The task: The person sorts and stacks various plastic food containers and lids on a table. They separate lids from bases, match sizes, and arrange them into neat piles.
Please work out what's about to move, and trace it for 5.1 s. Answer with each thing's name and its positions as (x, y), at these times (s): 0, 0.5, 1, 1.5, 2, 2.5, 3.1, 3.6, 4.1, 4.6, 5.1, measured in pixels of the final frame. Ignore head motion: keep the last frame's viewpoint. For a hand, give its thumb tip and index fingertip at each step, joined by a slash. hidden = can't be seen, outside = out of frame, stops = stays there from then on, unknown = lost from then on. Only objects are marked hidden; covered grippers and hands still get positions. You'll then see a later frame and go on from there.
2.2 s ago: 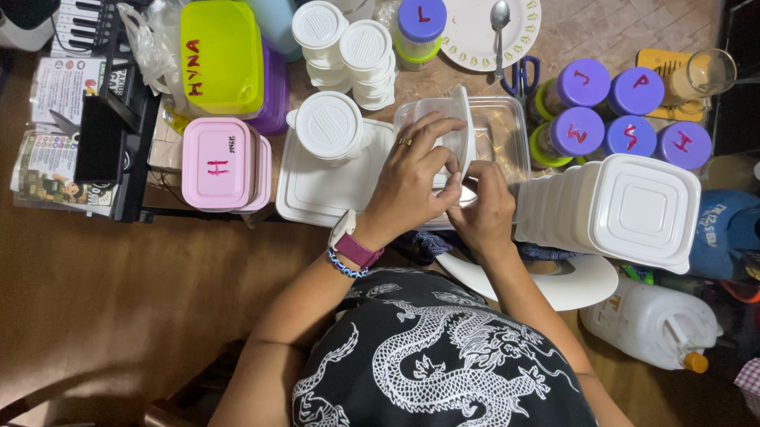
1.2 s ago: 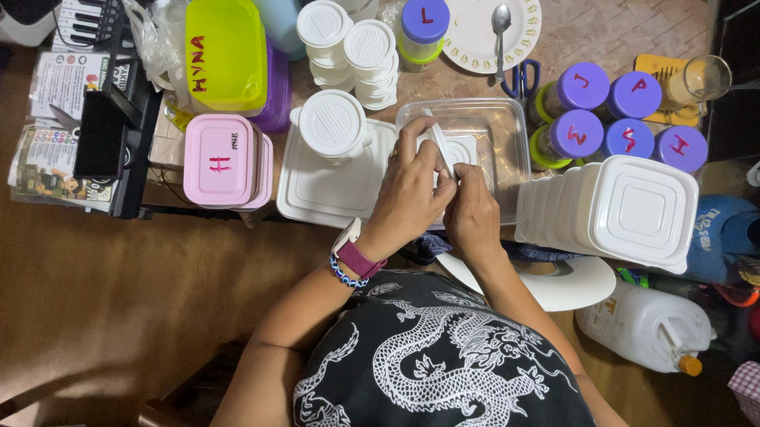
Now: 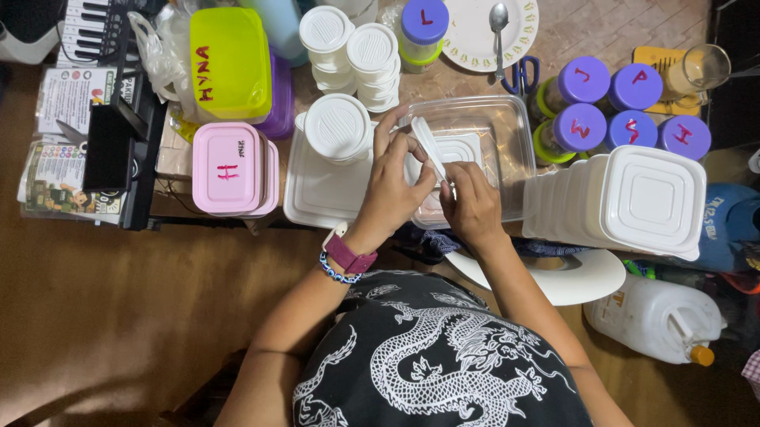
small clear rectangular container: (413, 159) (419, 156) (421, 155) (423, 166) (416, 168) (430, 159) (424, 168) (422, 170) (413, 164) (366, 210) (355, 196)
small white rectangular lid: (429, 148) (435, 149) (437, 151) (438, 161) (430, 160) (451, 154) (437, 158) (434, 161) (486, 164) (493, 150) (460, 160)
left hand: (431, 164)/(419, 155) (451, 171)/(447, 164) (450, 175)/(449, 171) (448, 185)/(438, 184) (437, 178)/(433, 179) (445, 176)/(443, 168) (446, 183)/(436, 178) (444, 183)/(432, 183) (370, 158)/(390, 134) (333, 204)/(347, 189) (330, 211)/(334, 202)
right hand: (446, 178)/(448, 168) (455, 172)/(458, 162) (457, 176)/(457, 163) (454, 183)/(454, 173) (448, 193)/(450, 176) (451, 186)/(461, 178) (445, 185)/(452, 170) (447, 183)/(453, 180) (498, 150)/(511, 136) (512, 172)/(514, 175) (497, 147)/(507, 157)

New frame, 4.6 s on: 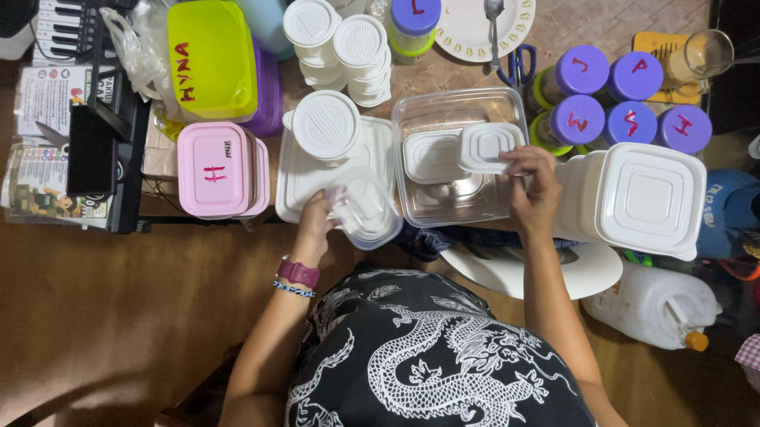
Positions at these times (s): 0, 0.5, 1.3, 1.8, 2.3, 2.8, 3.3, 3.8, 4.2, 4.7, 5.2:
small clear rectangular container: (362, 208) (351, 192) (362, 198) (369, 195) (390, 199) (425, 191) (464, 155) (472, 135) (470, 122) (469, 121) (479, 114)
small white rectangular lid: (492, 147) (457, 155) (450, 154) (484, 138) (416, 181) (426, 165) (467, 141) (475, 126) (474, 140) (469, 139) (494, 129)
white rectangular lid: (435, 157) (435, 157) (434, 156) (450, 134) (402, 192) (420, 178) (463, 146) (470, 131) (464, 149) (465, 147) (491, 140)
left hand: (328, 202)/(343, 185) (326, 207)/(331, 198) (341, 199)/(335, 191) (337, 206)/(343, 206) (369, 200)/(355, 170) (401, 163)/(393, 144) (397, 162)/(391, 145) (363, 201)/(364, 185) (361, 203)/(362, 186) (338, 196)/(332, 178) (358, 173)/(344, 86)
right hand: (511, 169)/(512, 172) (496, 141)/(506, 152) (468, 154)/(483, 151) (505, 146)/(490, 134) (449, 173)/(443, 151) (452, 160)/(468, 134) (487, 136)/(487, 126) (491, 129)/(501, 122) (492, 148)/(514, 119) (500, 138)/(492, 113) (453, 160)/(462, 120)

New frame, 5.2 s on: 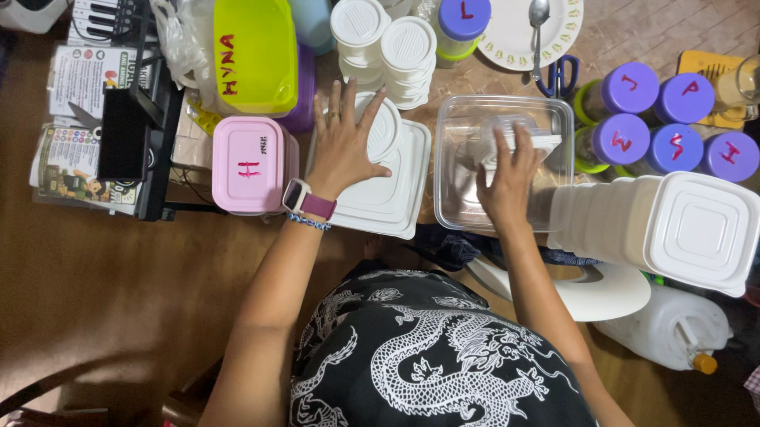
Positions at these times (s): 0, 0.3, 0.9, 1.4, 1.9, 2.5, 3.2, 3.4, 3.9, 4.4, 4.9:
round white lid: (370, 125) (374, 123) (476, 169) (496, 193) (445, 203) (393, 204) (332, 181) (338, 217) (341, 200) (331, 217) (339, 192)
round clear container: (372, 148) (375, 144) (479, 191) (498, 212) (450, 222) (407, 221) (392, 212) (410, 204) (414, 187) (388, 186) (384, 198)
left hand: (387, 177)/(382, 88) (392, 160)/(373, 83) (446, 202)/(454, 159) (473, 217)/(489, 186) (439, 221)/(446, 192) (389, 216)/(400, 191) (326, 163)/(323, 153) (331, 191)/(333, 173) (337, 209)/(324, 174) (322, 224)/(335, 207) (358, 224)/(323, 182)
right hand: (481, 169)/(497, 129) (435, 192)/(448, 145) (466, 202)/(494, 104) (470, 218)/(512, 110) (433, 226)/(480, 128) (394, 226)/(450, 145) (385, 253)/(440, 169) (400, 222)/(441, 192) (400, 212)/(421, 204) (391, 230)/(422, 187) (362, 176)/(388, 101)

